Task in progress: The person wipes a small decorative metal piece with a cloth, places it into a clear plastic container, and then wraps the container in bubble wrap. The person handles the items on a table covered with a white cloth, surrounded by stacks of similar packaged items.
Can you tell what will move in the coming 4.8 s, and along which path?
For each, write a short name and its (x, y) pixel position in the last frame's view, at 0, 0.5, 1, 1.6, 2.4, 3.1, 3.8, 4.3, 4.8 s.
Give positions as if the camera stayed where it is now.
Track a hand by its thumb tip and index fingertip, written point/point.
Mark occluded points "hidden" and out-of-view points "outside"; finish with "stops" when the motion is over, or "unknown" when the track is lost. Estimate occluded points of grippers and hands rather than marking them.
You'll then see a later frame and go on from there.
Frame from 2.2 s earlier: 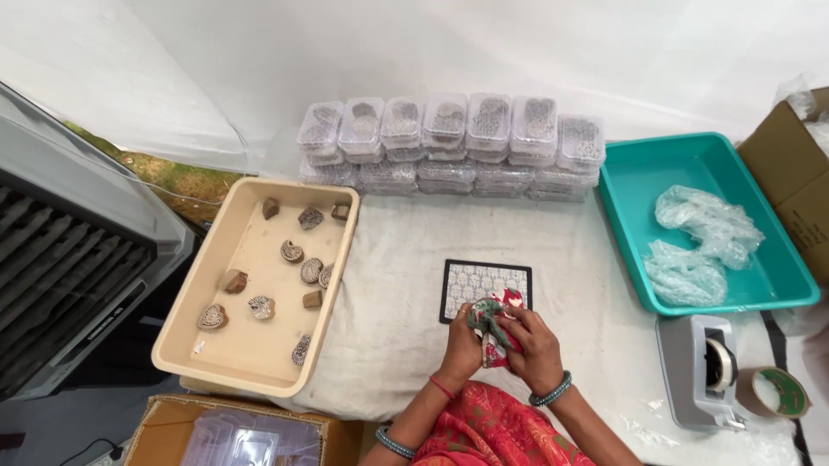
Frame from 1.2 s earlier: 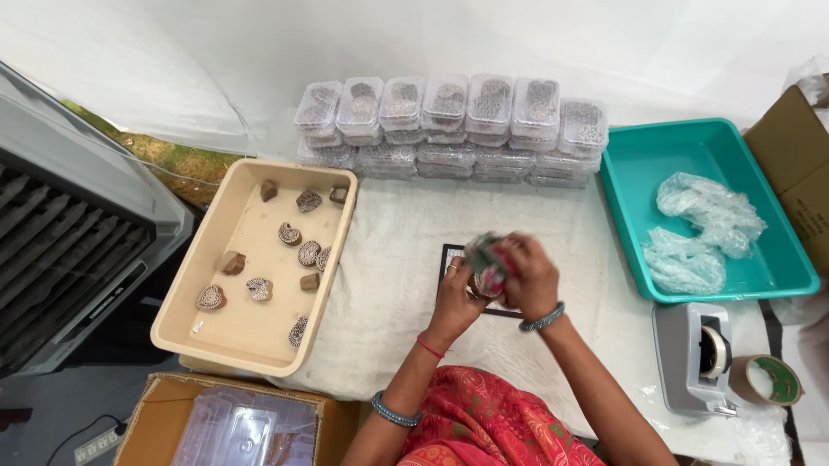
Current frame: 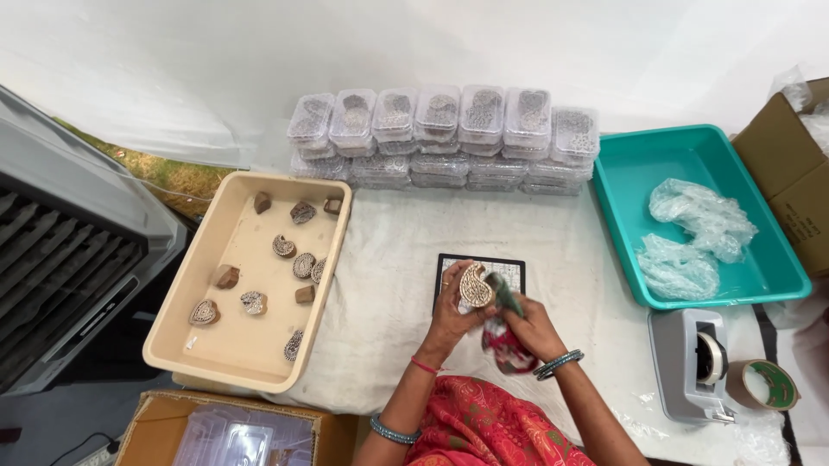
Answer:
red and green patterned cloth: (506, 334) (510, 334) (510, 310) (506, 298) (490, 292) (502, 303) (499, 289) (498, 295) (499, 287)
paisley carved wooden stamp: (475, 287) (489, 306) (481, 297) (491, 300) (472, 290) (469, 279) (485, 293) (489, 275) (479, 273)
left hand: (497, 312)/(480, 267) (502, 334)/(496, 275) (504, 319)/(482, 275) (490, 310)/(494, 277) (492, 300)/(471, 266) (474, 286)/(465, 268) (484, 288)/(488, 277) (482, 283)/(489, 270) (492, 283)/(484, 254)
right hand: (507, 306)/(497, 297) (507, 302)/(497, 289) (513, 303)/(511, 287) (495, 302)/(508, 283) (499, 302)/(493, 283) (515, 305)/(505, 283) (515, 294)/(507, 268) (511, 300)/(500, 270) (504, 285)/(508, 261)

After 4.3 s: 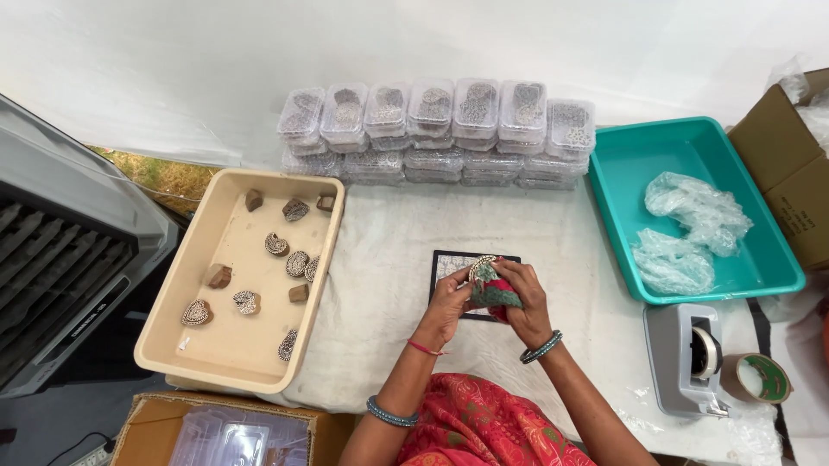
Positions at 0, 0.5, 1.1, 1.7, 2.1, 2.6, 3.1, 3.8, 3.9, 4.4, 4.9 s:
red and green patterned cloth: (492, 290) (494, 281) (486, 292) (500, 277) (507, 305) (518, 308) (502, 292) (498, 305) (498, 317) (480, 287) (510, 268)
paisley carved wooden stamp: (483, 269) (472, 268) (476, 256) (480, 273) (465, 273) (463, 278) (487, 292) (473, 289) (473, 292) (465, 304) (464, 289)
left hand: (477, 278)/(483, 265) (486, 277)/(478, 248) (467, 267)/(465, 273) (487, 275)/(487, 278) (445, 262)/(478, 269) (474, 279)/(470, 270) (497, 310)/(485, 278) (484, 298)/(481, 268) (480, 300)/(477, 272) (484, 307)/(475, 290) (476, 289)/(483, 277)
right hand: (506, 294)/(494, 264) (499, 279)/(502, 254) (486, 317)/(479, 293) (493, 275)/(500, 277) (506, 309)/(497, 287) (526, 292)/(526, 279) (503, 272)/(501, 267) (498, 301)/(492, 284) (502, 303)/(498, 287) (491, 317)/(474, 296) (500, 302)/(496, 273)

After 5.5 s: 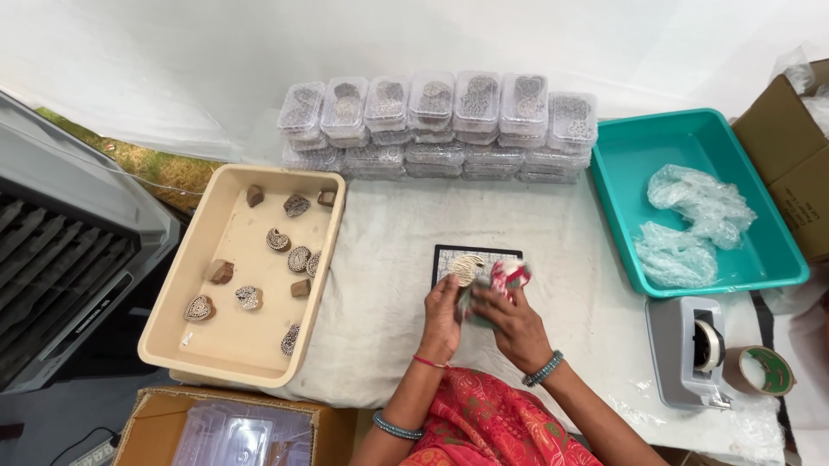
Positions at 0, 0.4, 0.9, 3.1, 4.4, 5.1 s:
red and green patterned cloth: (497, 283) (520, 330) (520, 330) (497, 315) (437, 309) (473, 293)
paisley carved wooden stamp: (465, 269) (482, 276) hidden (581, 274) stops
heart-shaped wooden stamp with lettering: (220, 272) (220, 272) (220, 272) (169, 240) (441, 281) (455, 294)
left hand: (456, 278)/(464, 277) (471, 286)/(473, 279) (457, 310)/(453, 301) (232, 260)/(255, 245) (422, 270)/(448, 267) (435, 264)/(465, 279)
right hand: (500, 321)/(474, 305) (498, 304)/(512, 262) (565, 292)/(577, 268) (533, 347)/(534, 323) (459, 330)/(456, 309) (473, 290)/(469, 289)

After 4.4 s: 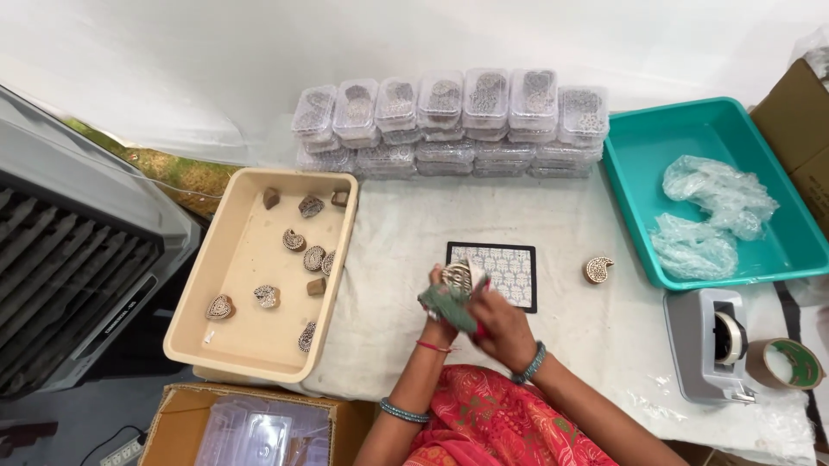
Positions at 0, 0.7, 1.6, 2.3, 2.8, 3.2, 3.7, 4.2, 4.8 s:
red and green patterned cloth: (453, 307) (489, 291) (499, 280) (538, 223) (512, 228) (495, 269) (521, 243) (509, 229) (504, 241)
heart-shaped wooden stamp with lettering: (457, 278) (474, 293) (459, 282) (500, 238) (494, 250) (477, 234) (487, 246) (484, 257) (483, 259)
left hand: (438, 268)/(463, 265) (451, 262)/(481, 277) (440, 258)/(472, 277) (490, 237)/(497, 233) (488, 247)/(485, 247) (470, 241)/(465, 246) (488, 250)/(484, 235) (499, 260)/(479, 229) (491, 259)/(483, 242)
right hand: (475, 328)/(472, 307) (489, 289)/(485, 288) (512, 283)/(507, 277) (537, 221)/(535, 218) (510, 244)/(525, 230) (515, 284)/(511, 262) (498, 253)/(513, 245) (517, 254)/(515, 238) (507, 265)/(511, 249)

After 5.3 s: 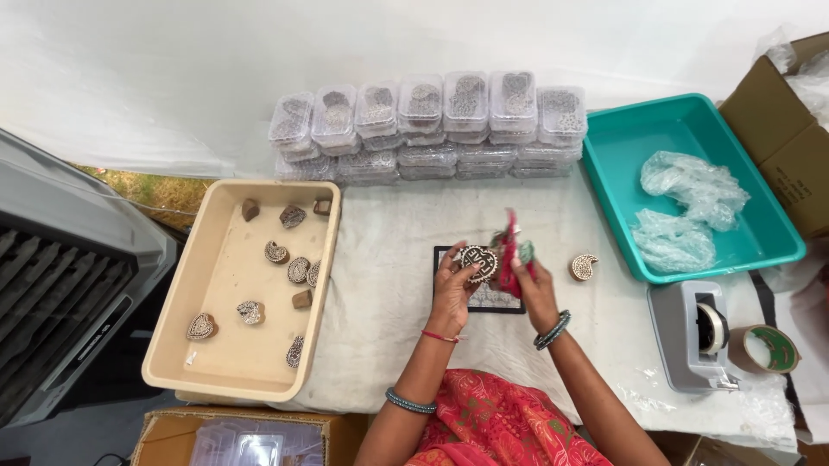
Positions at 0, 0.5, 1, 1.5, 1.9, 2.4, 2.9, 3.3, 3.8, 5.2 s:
red and green patterned cloth: (512, 252) (509, 256) (506, 246) (505, 265) (500, 260) (492, 276) (535, 275) (491, 258) (522, 267) (499, 266)
heart-shaped wooden stamp with lettering: (478, 263) (474, 261) (488, 266) (480, 260) (475, 265) (472, 279) (456, 262) (480, 271) (478, 256) (480, 254)
left hand: (478, 267)/(465, 246) (471, 264)/(456, 263) (484, 269)/(484, 255) (477, 267)/(471, 252) (493, 278)/(479, 251) (503, 292)/(475, 259) (476, 273)/(454, 249) (471, 263)/(485, 257) (461, 260)/(475, 258) (472, 266)/(470, 245)
right hand: (514, 261)/(509, 251) (501, 272)/(503, 259) (509, 255)/(507, 247) (513, 287)/(511, 268) (513, 279)/(511, 256) (513, 291)/(499, 273) (544, 280)/(536, 264) (502, 279)/(497, 252) (530, 286)/(521, 262) (497, 275)/(496, 268)

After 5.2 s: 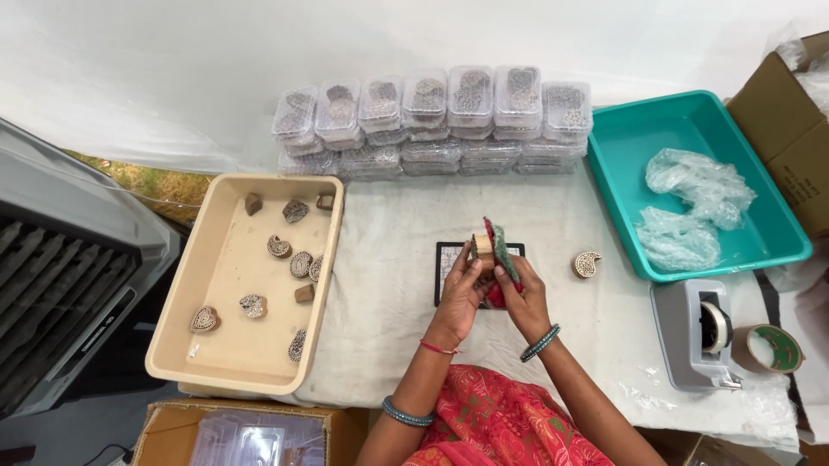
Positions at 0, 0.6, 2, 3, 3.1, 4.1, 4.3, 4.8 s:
red and green patterned cloth: (500, 261) (489, 269) (501, 344) stops
heart-shaped wooden stamp with lettering: (482, 249) (467, 263) (493, 295) (596, 271) (595, 270) (593, 263) (588, 257) hidden
left hand: (474, 260)/(472, 240) (464, 260)/(465, 255) (484, 289)/(479, 281) (395, 344)/(397, 341) (395, 345)/(397, 342) (380, 361)/(382, 357) (379, 365)/(381, 361) (380, 369)/(382, 365)
right hand: (499, 269)/(497, 262) (495, 291)/(498, 266) (493, 318)/(504, 274) (586, 285)/(607, 258) (585, 284)/(607, 257) (560, 270)/(599, 247) (558, 273)/(594, 241) (564, 275)/(574, 240)

